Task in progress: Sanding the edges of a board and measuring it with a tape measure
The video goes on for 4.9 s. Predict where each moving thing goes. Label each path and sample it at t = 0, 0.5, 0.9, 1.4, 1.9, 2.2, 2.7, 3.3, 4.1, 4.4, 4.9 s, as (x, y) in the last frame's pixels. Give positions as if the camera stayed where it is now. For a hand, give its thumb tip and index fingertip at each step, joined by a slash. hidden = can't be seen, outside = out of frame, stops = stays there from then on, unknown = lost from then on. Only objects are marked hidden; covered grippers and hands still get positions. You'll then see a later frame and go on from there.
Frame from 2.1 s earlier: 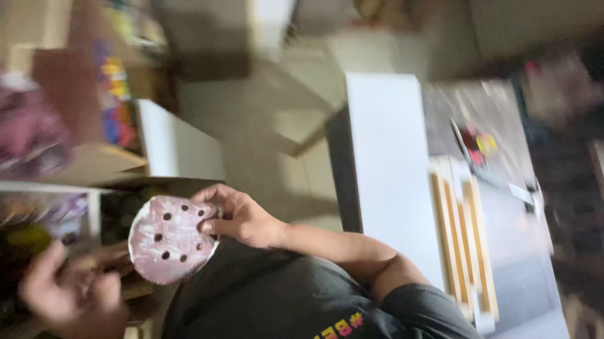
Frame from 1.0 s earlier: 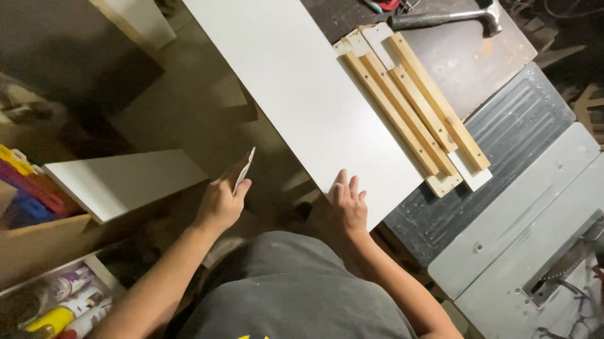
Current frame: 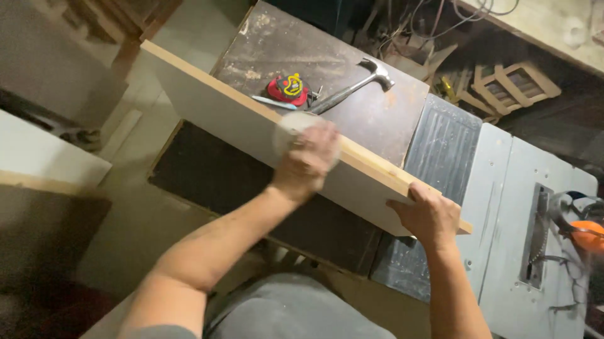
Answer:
round sandpaper disc: (306, 142) (280, 122) (182, 56) (176, 65) (246, 114) (344, 182) (367, 192) (372, 191) (415, 224) (349, 186) (227, 110)
long white laminated board: (293, 151) (303, 155) (303, 164) (299, 165) (304, 164) (294, 161) (300, 163) (310, 164) (303, 164) (300, 167) (300, 169)
left hand: (320, 157)/(339, 135) (273, 134)/(279, 112) (161, 63)/(185, 41) (162, 87)/(185, 57) (235, 126)/(259, 112) (329, 188)/(357, 180) (353, 203)/(384, 195) (367, 203)/(392, 190) (417, 236)/(435, 225) (334, 193)/(357, 179) (233, 128)/(252, 109)
right hand: (391, 201)/(415, 202) (389, 203)/(419, 206) (391, 202)/(421, 206) (386, 207)/(418, 212) (426, 232)/(446, 237) (412, 231)/(426, 231) (412, 229)/(421, 224) (416, 232)/(424, 228) (414, 234)/(426, 227) (418, 237)/(432, 231) (340, 187)/(359, 190)

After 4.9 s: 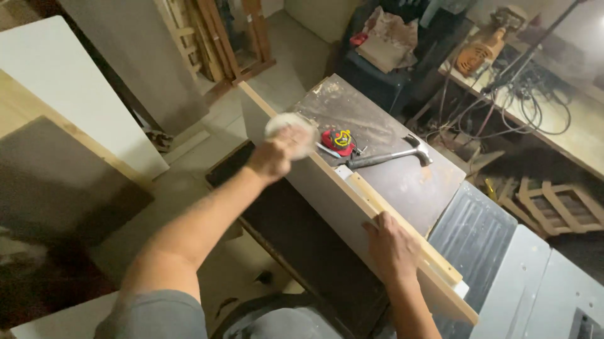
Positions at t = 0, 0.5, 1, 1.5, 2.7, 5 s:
round sandpaper disc: (291, 136) (301, 148) (313, 163) (218, 122) (218, 116) (241, 125)
long white laminated board: (332, 201) (330, 196) (328, 202) (312, 170) (309, 172) hidden
left hand: (290, 150)/(309, 139) (294, 141)/(298, 132) (296, 156)/(314, 158) (215, 129)/(218, 128) (214, 114)/(227, 105) (231, 128)/(246, 128)
right hand: (364, 224)/(380, 232) (370, 228)/(390, 238) (365, 234)/(383, 244) (319, 181)/(336, 183) (311, 159)/(324, 154) unknown

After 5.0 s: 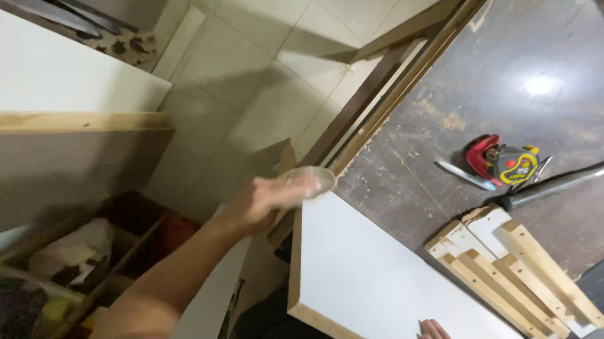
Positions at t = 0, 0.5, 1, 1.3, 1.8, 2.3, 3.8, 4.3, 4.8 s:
round sandpaper disc: (305, 184) (302, 209) (300, 284) (301, 277) (246, 252) (297, 218) hidden outside (473, 307)
long white laminated board: hidden hidden (408, 303) (401, 319) (397, 323) (427, 297) outside outside outside
left hand: (291, 202)/(317, 191) (286, 208)/(306, 202) (229, 306)/(287, 249) (274, 279)/(309, 283) (249, 266)/(262, 251) (303, 240)/(294, 226) outside outside (445, 321)/(480, 309)

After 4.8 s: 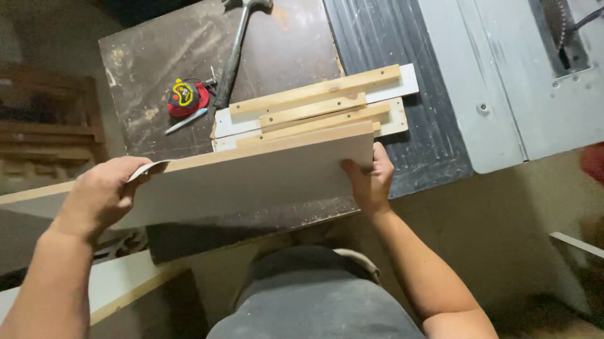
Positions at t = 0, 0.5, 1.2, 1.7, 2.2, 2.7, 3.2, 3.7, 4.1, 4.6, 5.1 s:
round sandpaper disc: (146, 170) (202, 172) (187, 157) (102, 278) (204, 291) (273, 283) (285, 289) (284, 278) (285, 264) (311, 279) (308, 262)
long white laminated board: (189, 188) (180, 219) (223, 216) (205, 213) (213, 220) (217, 217) (232, 214) (229, 216) (228, 215) (224, 214) (206, 215)
left hand: (124, 191)/(152, 167) (195, 176)/(196, 176) (180, 156)/(186, 151) (94, 286)/(106, 291) (214, 295)/(204, 285) (289, 281)/(273, 274) (306, 281)/(287, 279) (293, 280)/(289, 275) (284, 267)/(281, 260) (311, 274)/(310, 267) (306, 253)/(314, 264)
right hand: (346, 162)/(357, 157) (341, 204)/(341, 217) (347, 215)/(352, 221) (324, 216)/(339, 227) (222, 206)/(205, 189) (204, 229)/(183, 202) (206, 223)/(184, 200) stops

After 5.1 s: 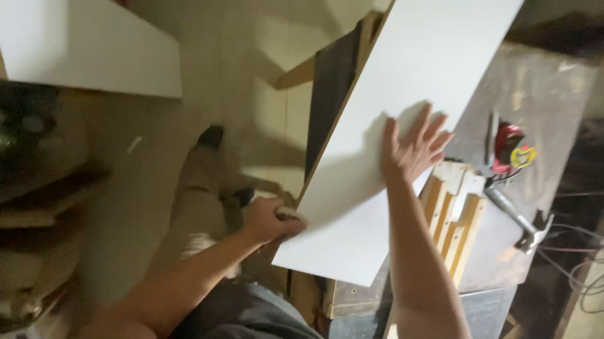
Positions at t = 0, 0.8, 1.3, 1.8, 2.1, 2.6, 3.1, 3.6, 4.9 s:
round sandpaper disc: (286, 218) (334, 64) (347, 32) (340, 52) outside (369, 8) outside outside (212, 219)
long white laminated board: (396, 122) (388, 93) (393, 80) (389, 82) (396, 87) (397, 91) (396, 90) (404, 77) (386, 148)
left hand: (305, 226)/(278, 221) (357, 57)/(333, 68) (375, 15)/(344, 31) (365, 47)/(332, 45) outside (396, 7)/(366, 12) outside outside (226, 226)/(207, 219)
right hand: (391, 119)/(431, 104) (406, 79)/(447, 74) (405, 80)/(445, 74) (396, 87)/(437, 76) (399, 87)/(436, 79) (398, 92)/(438, 84) (395, 93)/(436, 85) (404, 84)/(439, 80) (323, 183)/(363, 162)

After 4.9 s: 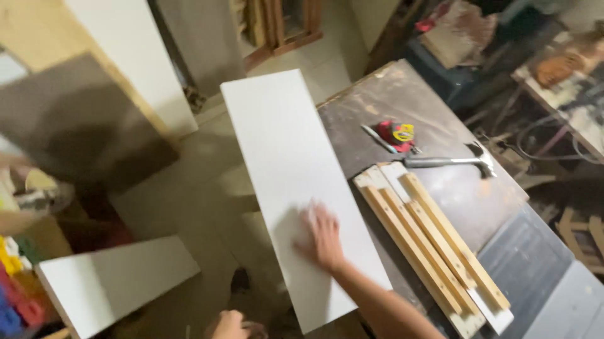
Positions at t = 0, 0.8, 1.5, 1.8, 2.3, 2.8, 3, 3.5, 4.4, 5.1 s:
round sandpaper disc: (247, 331) (260, 299) (243, 254) hidden hidden hidden hidden (390, 200) (270, 253) (283, 271)
long white laminated board: (300, 193) (307, 209) (311, 200) (326, 192) (342, 181) (367, 195) (369, 194) (423, 215) (323, 154) (314, 233)
left hand: (260, 328)/(244, 333) (265, 299)/(256, 297) (259, 237)/(271, 200) (280, 188)/(311, 172) (329, 165)/(337, 165) (366, 163)/(359, 166) (375, 168)/(369, 168) (418, 192)/(426, 193) (284, 212)/(281, 214) (291, 248)/(287, 252)
right hand: (294, 243)/(302, 211) (321, 298)/(321, 275) (329, 324)/(341, 277) (376, 309)/(372, 281) (399, 310)/(409, 298) (425, 317)/(427, 306) (416, 310)/(417, 296) (446, 300)/(437, 289) (395, 138)/(431, 123) (332, 203)/(350, 205)

